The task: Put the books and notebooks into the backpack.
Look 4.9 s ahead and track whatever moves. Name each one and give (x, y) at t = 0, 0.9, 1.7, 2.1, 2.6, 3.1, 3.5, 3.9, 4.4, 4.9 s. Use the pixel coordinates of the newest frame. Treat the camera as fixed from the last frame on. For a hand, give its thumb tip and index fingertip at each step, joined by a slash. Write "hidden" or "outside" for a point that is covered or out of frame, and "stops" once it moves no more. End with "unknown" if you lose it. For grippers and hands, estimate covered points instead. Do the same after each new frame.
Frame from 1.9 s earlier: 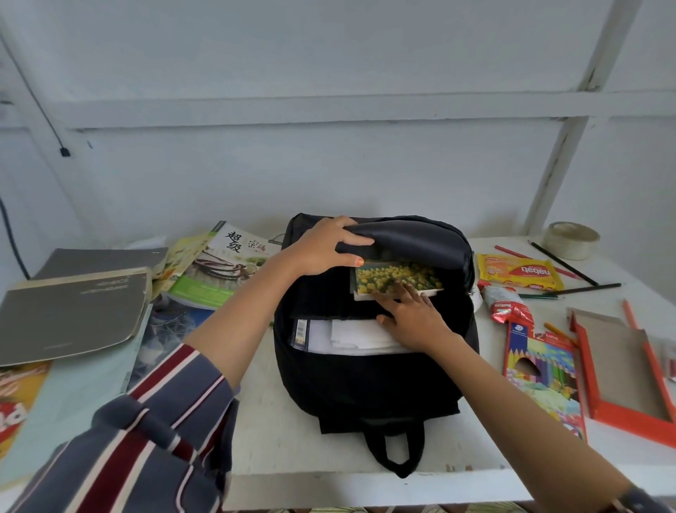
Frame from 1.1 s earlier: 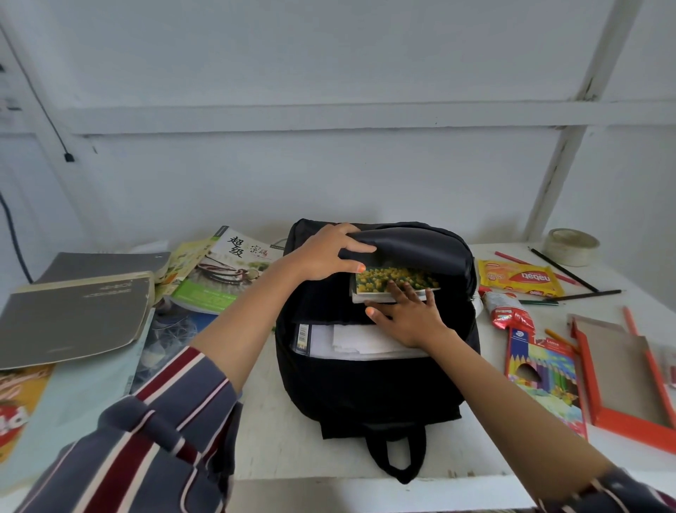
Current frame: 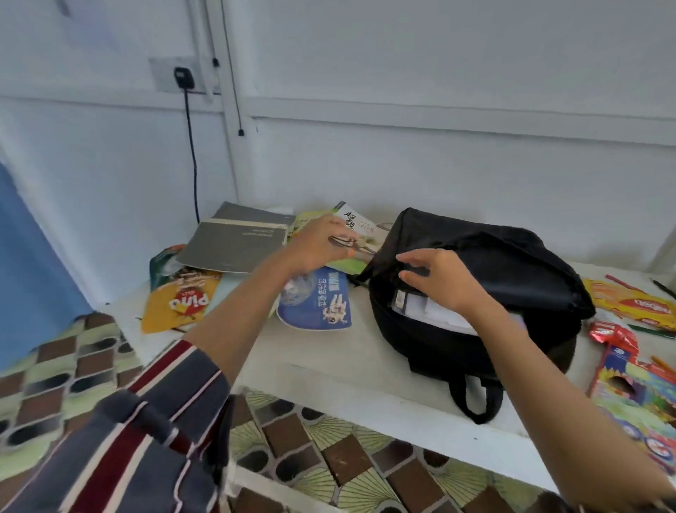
black backpack: (475, 301) (475, 301) (475, 301) (475, 301) (475, 301) (475, 301) (459, 297) (456, 310) (465, 315) (466, 319)
gray notebook: (238, 241) (243, 243) (241, 199) (246, 175) (353, 228) (524, 354) (551, 370) (520, 314) (489, 284) (496, 279)
left hand: (354, 251)/(359, 232) (204, 223)/(202, 199) (205, 178)/(205, 156) (209, 148)/(204, 139) (320, 204)/(325, 172) (432, 288)/(445, 286) (454, 299)/(479, 283) (469, 251)/(487, 237) (466, 251)/(489, 229) (464, 249)/(487, 227)
right hand: (402, 273)/(396, 255) (273, 227)/(278, 209) (280, 189)/(282, 180) (295, 148)/(281, 138) (409, 208)/(405, 197) (583, 358)/(586, 314) (607, 368)/(602, 327) (573, 327)/(590, 300) (497, 295)/(527, 285) (490, 292)/(485, 274)

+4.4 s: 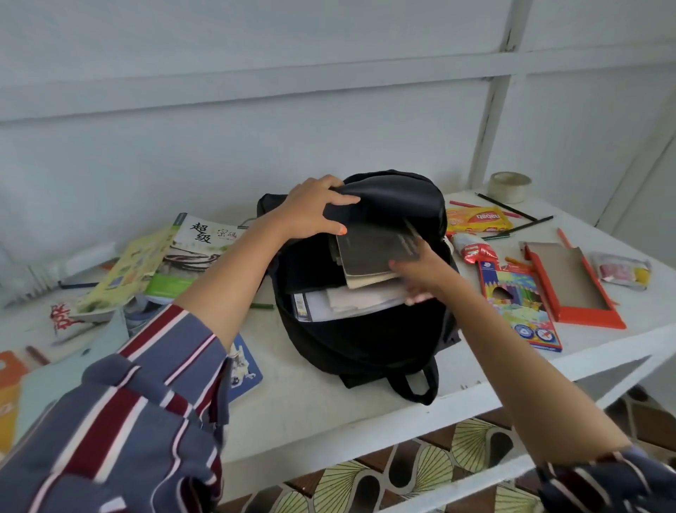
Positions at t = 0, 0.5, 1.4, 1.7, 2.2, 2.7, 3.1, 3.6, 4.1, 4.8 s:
black backpack: (361, 283) (364, 284) (364, 286) (366, 285) (352, 261) stops
gray notebook: (377, 252) (379, 242) (377, 234) (382, 239) stops
green and white book with key picture: (180, 259) (180, 259) (180, 259) (180, 259) (180, 259) (192, 262) (196, 265) (194, 254) (191, 235) (160, 181)
left hand: (345, 228)/(358, 196) (343, 226)/(355, 195) (342, 227)/(354, 197) (346, 252)/(360, 230) (225, 239)/(219, 229) (153, 285)/(141, 285) (158, 287)/(140, 299) (147, 266)/(132, 280) (142, 245)/(143, 255) (19, 160)/(23, 186)
right hand: (389, 261)/(408, 239) (379, 258)/(367, 241) (369, 272)/(363, 251) (375, 280)/(360, 264) (270, 209)/(249, 195) (170, 216)/(173, 205) (167, 223)/(170, 214) (168, 199)/(163, 191) (168, 170)/(163, 158) (177, 116)/(179, 93)

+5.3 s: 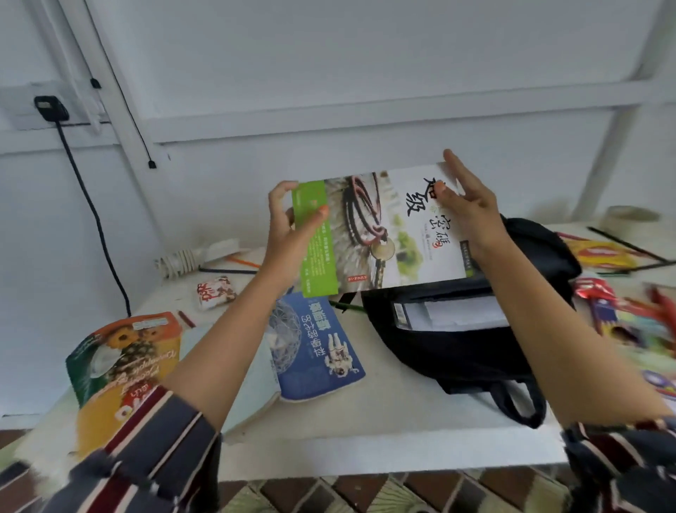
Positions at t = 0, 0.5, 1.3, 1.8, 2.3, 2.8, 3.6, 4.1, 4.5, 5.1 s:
black backpack: (475, 307) (475, 307) (481, 295) (486, 296) (482, 294) (485, 292) (479, 292) (478, 299) (464, 291) (464, 291)
green and white book with key picture: (382, 230) (477, 314) (574, 313) (515, 267) (492, 266) (488, 256) (475, 250) (476, 260) hidden hidden
left hand: (326, 208)/(305, 185) (428, 287)/(424, 245) (453, 237)/(465, 222) (454, 243)/(467, 226) (449, 240)/(464, 223) (449, 240)/(464, 224) (448, 243)/(464, 226) (444, 262)/(465, 245) (435, 276)/(448, 263) (228, 319)/(228, 297)
right hand: (436, 188)/(444, 152) (528, 310)/(526, 272) (608, 291)/(613, 267) (513, 261)/(524, 254) (487, 282)/(477, 259) (485, 277)/(470, 255) (485, 302)/(462, 277) (472, 271)/(461, 251) (471, 295)/(450, 274) (280, 309)/(267, 291)

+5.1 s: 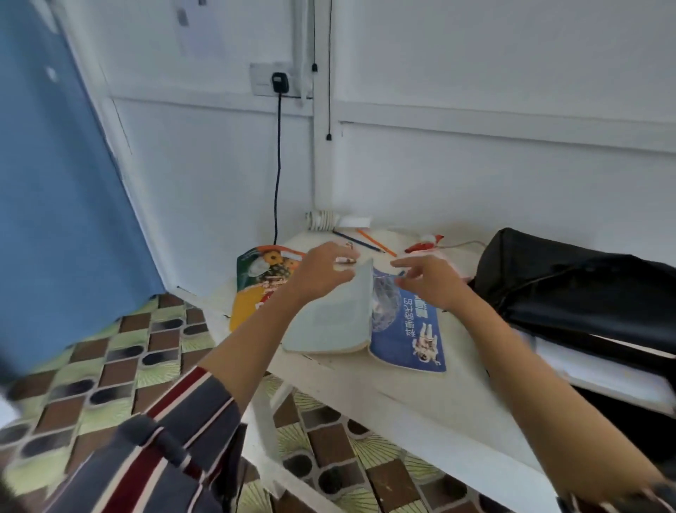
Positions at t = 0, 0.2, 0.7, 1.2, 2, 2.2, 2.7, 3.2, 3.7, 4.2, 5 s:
black backpack: (591, 338) (591, 338) (591, 338) (591, 338) (591, 338) (588, 342) (589, 345) (588, 351) (584, 353) (583, 357) (576, 358)
blue book with pale blue back cover: (368, 315) (358, 315) (360, 306) (418, 281) (671, 419) outside outside (642, 324) (628, 313) (626, 306) (628, 301)
left hand: (352, 270)/(357, 254) (343, 287)/(351, 265) (359, 271)/(364, 228) (393, 237)/(400, 223) (583, 308)/(588, 283) (586, 350)/(608, 367) (627, 294)/(642, 270) (614, 280)/(643, 251) (610, 276)/(638, 251) stops
right hand: (394, 279)/(388, 262) (354, 301)/(365, 278) (396, 285)/(384, 264) (485, 242)/(490, 239) outside outside outside (647, 323)/outside (600, 343)/(620, 313) (601, 341)/(615, 317) (596, 326)/(609, 308)

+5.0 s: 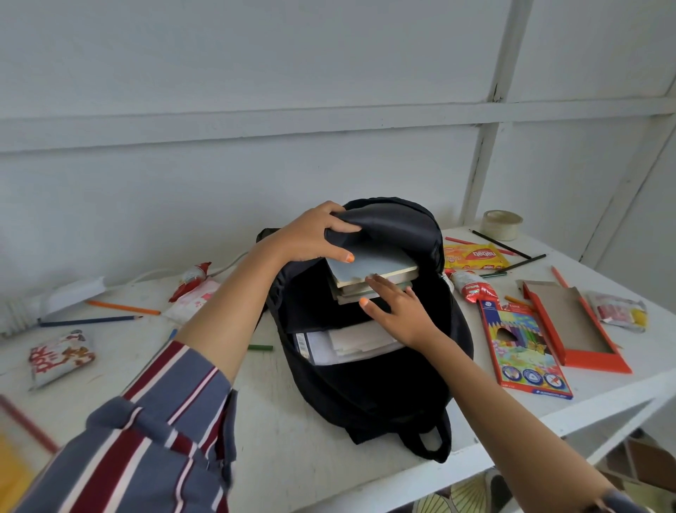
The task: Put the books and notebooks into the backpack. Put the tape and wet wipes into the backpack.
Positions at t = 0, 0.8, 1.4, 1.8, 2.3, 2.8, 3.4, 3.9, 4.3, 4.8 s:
black backpack: (364, 320) (368, 322) (367, 322) (366, 324) (355, 329) (322, 289) stops
roll of clear tape: (501, 225) (501, 225) (501, 225) (501, 225) (501, 225) (501, 225) (503, 223) (510, 214) (516, 205) (466, 256)
left hand: (352, 255)/(360, 226) (354, 256)/(360, 229) (355, 258)/(361, 230) (358, 268)/(368, 246) (432, 233)/(419, 241) (525, 223)/(514, 212) (500, 237)/(502, 219) (510, 223)/(509, 211) (514, 219)/(517, 200) (458, 272)/(475, 256)
right hand: (362, 299)/(364, 275) (348, 300)/(346, 268) (349, 293)/(351, 264) (354, 296)/(356, 262) (486, 308)/(467, 289) (551, 242)/(547, 228) (515, 234)/(514, 219) (523, 219)/(521, 214) (532, 210)/(532, 203) (491, 272)/(489, 260)

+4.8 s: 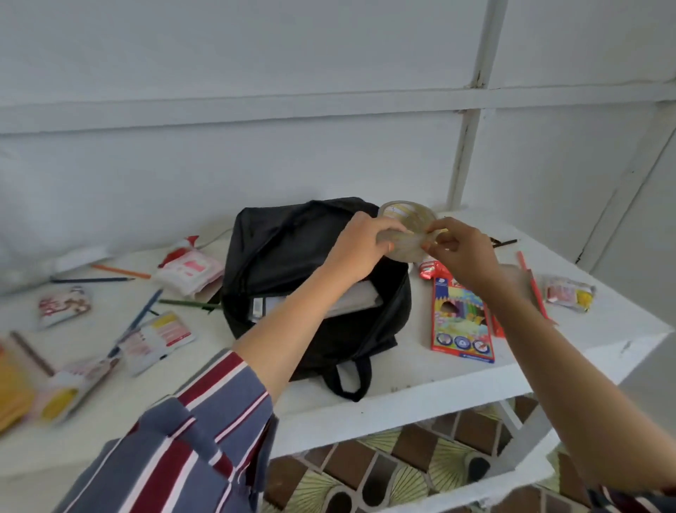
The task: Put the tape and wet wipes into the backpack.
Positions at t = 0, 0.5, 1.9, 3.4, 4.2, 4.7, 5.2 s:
black backpack: (312, 286) (312, 286) (344, 289) (357, 277) stops
roll of clear tape: (406, 231) (340, 291) (271, 261) hidden hidden hidden hidden
pink pack of wet wipes: (189, 272) (189, 272) (189, 272) (199, 274) (222, 280) (202, 250) (230, 245)
left hand: (390, 243)/(406, 229) (289, 313)/(292, 291) (252, 250)/(269, 228) (153, 270)/(150, 263) (176, 272)/(176, 272) (151, 235)/(149, 237) (174, 229)/(176, 223)
right hand: (423, 245)/(422, 234) (364, 297)/(361, 285) (261, 295)/(262, 287) (179, 253)/(174, 243) (191, 266)/(198, 252) (164, 241)/(176, 218) (195, 251)/(209, 225)

